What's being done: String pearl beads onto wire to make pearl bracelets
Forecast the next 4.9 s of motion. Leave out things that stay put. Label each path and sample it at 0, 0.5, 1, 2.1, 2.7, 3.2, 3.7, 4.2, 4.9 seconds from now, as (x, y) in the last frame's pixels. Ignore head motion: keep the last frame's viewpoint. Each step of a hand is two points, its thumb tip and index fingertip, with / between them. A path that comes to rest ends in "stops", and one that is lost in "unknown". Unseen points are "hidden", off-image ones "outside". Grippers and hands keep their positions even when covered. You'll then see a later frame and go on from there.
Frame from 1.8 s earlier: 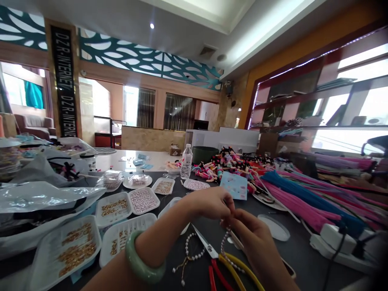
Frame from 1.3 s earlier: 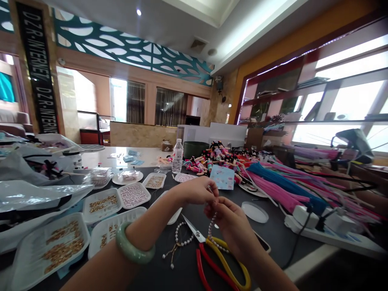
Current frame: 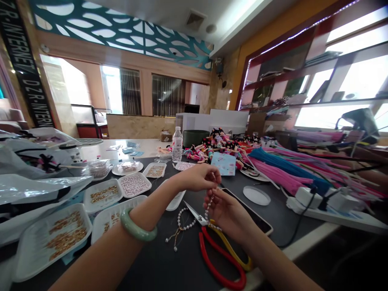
pearl bead strand on wire: (207, 213) (210, 213) (211, 214) (224, 217) (222, 218) (220, 219) (219, 218) (218, 218) (224, 215)
right hand: (212, 190)/(212, 188) (211, 189)/(211, 187) (211, 191)/(215, 190) (216, 187)/(218, 191) (214, 187)/(216, 195) (214, 188)/(217, 195) (213, 187)/(215, 193) (213, 187)/(213, 192) (217, 187)/(217, 188)

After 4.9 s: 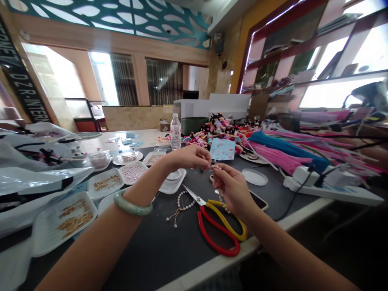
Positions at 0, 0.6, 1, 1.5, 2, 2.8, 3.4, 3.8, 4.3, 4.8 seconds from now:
left hand: (210, 169)/(210, 169) (209, 168)/(210, 170) (213, 169)/(211, 171) (214, 170)/(212, 170) (216, 169)/(215, 168) (214, 166)/(213, 166) (214, 166)/(212, 167) (214, 167)/(212, 168) (212, 169)/(212, 160) (211, 169)/(210, 164)

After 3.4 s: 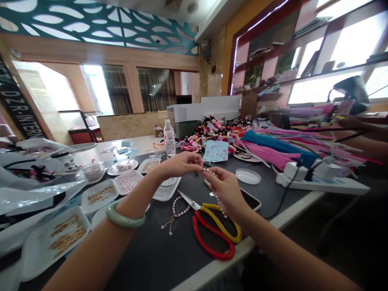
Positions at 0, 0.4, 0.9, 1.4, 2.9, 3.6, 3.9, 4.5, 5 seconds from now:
pearl bead strand on wire: (216, 196) (217, 196) (217, 198) (215, 199) (214, 202) stops
left hand: (203, 170)/(201, 171) (203, 172)/(202, 172) (202, 173)/(202, 164) (201, 174)/(199, 169) (198, 177)/(198, 178) stops
right hand: (203, 171)/(203, 174) (203, 172)/(202, 174) (203, 172)/(202, 174) (202, 173)/(202, 176) (200, 175)/(200, 180) stops

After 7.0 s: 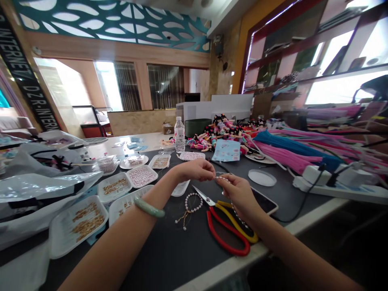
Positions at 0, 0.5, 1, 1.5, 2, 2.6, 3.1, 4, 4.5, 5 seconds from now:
pearl bead strand on wire: (233, 206) (232, 206) (234, 207) (236, 210) (234, 210) (237, 213) (237, 215) (226, 205) stops

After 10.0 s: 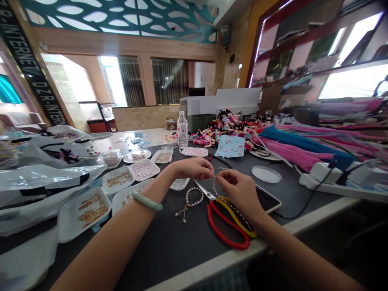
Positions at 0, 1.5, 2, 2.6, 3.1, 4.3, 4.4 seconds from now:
pearl bead strand on wire: (220, 199) (219, 198) (220, 199) (221, 197) (220, 195) (216, 191) (216, 193)
right hand: (217, 177)/(216, 180) (218, 184)/(216, 185) (221, 183)/(219, 184) (221, 180)/(219, 183) (220, 180)/(217, 183) (215, 182)/(210, 184) (214, 182)/(209, 183)

